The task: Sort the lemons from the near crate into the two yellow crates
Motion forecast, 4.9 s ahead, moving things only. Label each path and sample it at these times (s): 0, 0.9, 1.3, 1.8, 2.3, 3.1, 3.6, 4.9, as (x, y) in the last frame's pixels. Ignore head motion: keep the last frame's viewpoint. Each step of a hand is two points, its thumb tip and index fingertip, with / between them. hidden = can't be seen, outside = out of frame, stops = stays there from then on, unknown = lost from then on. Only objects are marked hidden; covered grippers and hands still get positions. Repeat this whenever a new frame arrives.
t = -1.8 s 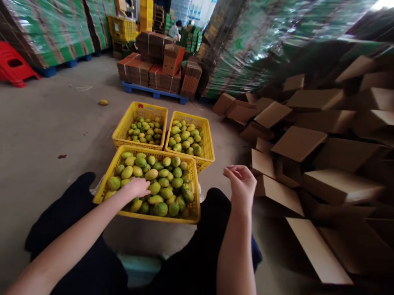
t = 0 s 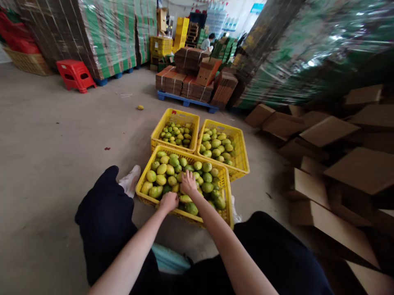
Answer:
large yellow-green lemon: hidden hidden (205, 184) (220, 183) (213, 179) (220, 173) (210, 165) (193, 177)
green and yellow lemon: hidden hidden hidden hidden (179, 168) (203, 166) (192, 160) (191, 162)
left hand: (176, 198)/(176, 200) (177, 199)/(176, 202) (168, 171)/(173, 172) (169, 173)/(174, 171) (181, 168)/(178, 162) (203, 153)/(207, 160) (188, 147)/(194, 148) (189, 150)/(197, 154)
right hand: (183, 184)/(182, 174) (183, 201)/(179, 187) (202, 190)/(205, 180) (224, 180)/(223, 178) (212, 175)/(214, 172) (229, 163)/(219, 163) (221, 160)/(211, 159) (183, 180)/(192, 166)

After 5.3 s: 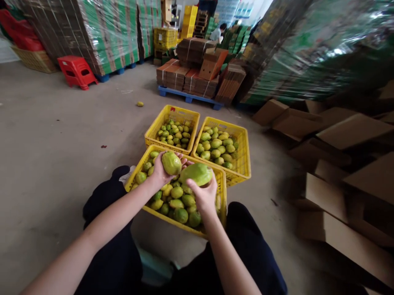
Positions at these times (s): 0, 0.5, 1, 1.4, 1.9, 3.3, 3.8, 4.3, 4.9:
large yellow-green lemon: (196, 175) (194, 172) (193, 170) (198, 175) (199, 174) (198, 178) (201, 171) (214, 164) (207, 168)
green and yellow lemon: (171, 163) (173, 164) (173, 164) (174, 162) (176, 166) (174, 165) (180, 158) (185, 157) (186, 159)
left hand: (167, 150)/(175, 153) (170, 148)/(177, 155) (167, 149)/(176, 153) (173, 146)/(178, 153) (171, 153)/(181, 155) (174, 152)/(181, 153) (175, 152)/(186, 151) (187, 159)/(181, 145) (188, 168)/(184, 147)
right hand: (184, 178)/(195, 166) (183, 179)/(201, 161) (188, 175)/(200, 161) (204, 163)/(200, 165) (209, 161)/(200, 162) (209, 167)/(200, 167) (208, 166)/(203, 164) (203, 169)/(223, 156) (200, 175)/(218, 161)

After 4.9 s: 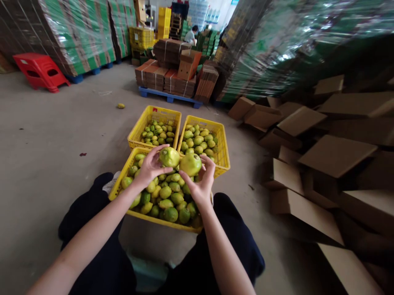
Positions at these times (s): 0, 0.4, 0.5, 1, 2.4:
large yellow-green lemon: (190, 164) (193, 173) (193, 173) (183, 170) (161, 187)
green and yellow lemon: (169, 157) (157, 161) (157, 162) (161, 169) (151, 162)
left hand: (172, 166)/(167, 146) (153, 150)/(167, 146) (152, 152)/(163, 147) (156, 155)/(165, 149) (147, 154)/(152, 149)
right hand: (184, 171)/(199, 157) (201, 161)/(188, 159) (200, 160)/(188, 160) (192, 160)/(187, 154) (162, 169)/(161, 167)

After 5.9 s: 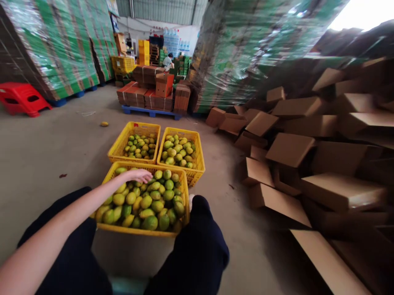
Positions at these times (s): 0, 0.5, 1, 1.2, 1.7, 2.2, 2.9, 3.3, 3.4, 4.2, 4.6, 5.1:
oval greenish-yellow lemon: hidden (143, 201) (140, 189) (123, 181) (90, 177) (90, 178) (128, 171) (138, 172) (137, 174) (135, 172) (138, 173) (128, 175)
round yellowish lemon: hidden hidden hidden hidden hidden hidden (146, 175) (161, 172) (157, 173) (150, 173) (152, 175) (149, 182)
left hand: (143, 163)/(148, 162) (115, 185)/(119, 184) (120, 177)/(120, 179) (123, 175)/(131, 179) (86, 167)/(97, 166) (86, 168)/(96, 168) (128, 173)/(132, 164) (141, 184)/(141, 165) (141, 185)/(140, 166) (137, 181)/(136, 164) (135, 166)/(142, 170) (127, 160)/(133, 166)

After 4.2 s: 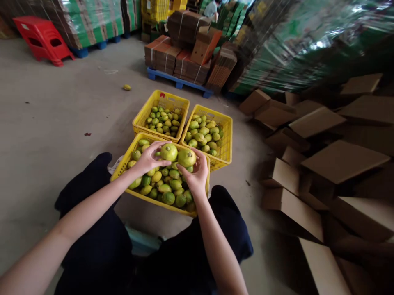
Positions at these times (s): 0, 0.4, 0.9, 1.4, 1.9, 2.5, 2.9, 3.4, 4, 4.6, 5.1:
oval greenish-yellow lemon: (169, 152) (168, 153) (159, 154) (160, 160) (157, 165) (158, 158) (156, 149) (156, 155) (159, 162) (159, 161) (157, 152)
round yellowish lemon: (186, 157) (184, 159) (180, 165) (182, 164) (180, 170) (180, 161) (180, 164) (192, 169) (189, 174) (191, 171) (188, 162)
left hand: (170, 163)/(170, 143) (166, 145)/(172, 150) (160, 137)/(165, 144) (164, 145)/(168, 152) (166, 153)/(166, 162) (154, 145)/(159, 147) (154, 137)/(163, 140) (158, 141)/(159, 145) (161, 151)/(158, 153) (162, 146)/(160, 150) (157, 142)/(164, 143)
right hand: (177, 164)/(191, 150) (187, 153)/(183, 156) (185, 152)/(181, 154) (190, 150)/(179, 154) (188, 154)/(176, 156) (187, 152)/(184, 152) (185, 152)/(181, 154) (197, 155)/(190, 156) (193, 165)/(189, 165) (197, 160)/(193, 161) (194, 155)/(187, 152)

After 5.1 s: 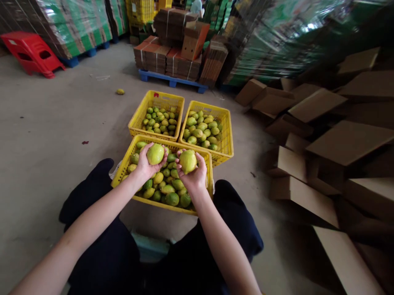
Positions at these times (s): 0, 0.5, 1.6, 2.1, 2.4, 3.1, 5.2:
oval greenish-yellow lemon: (155, 154) (164, 154) (163, 155) (163, 156) (161, 157) (165, 165) hidden
left hand: (154, 144)/(161, 144) (161, 143)/(166, 138) (159, 144)/(166, 137) (160, 145)/(165, 139) (161, 146)/(162, 145) (162, 155)/(167, 151) (158, 179)/(159, 177)
right hand: (194, 153)/(186, 150) (199, 151)/(195, 146) (191, 151)/(187, 150) (191, 152)/(187, 151) (189, 153)/(186, 153) (200, 150)/(197, 149) (192, 161)/(188, 159)

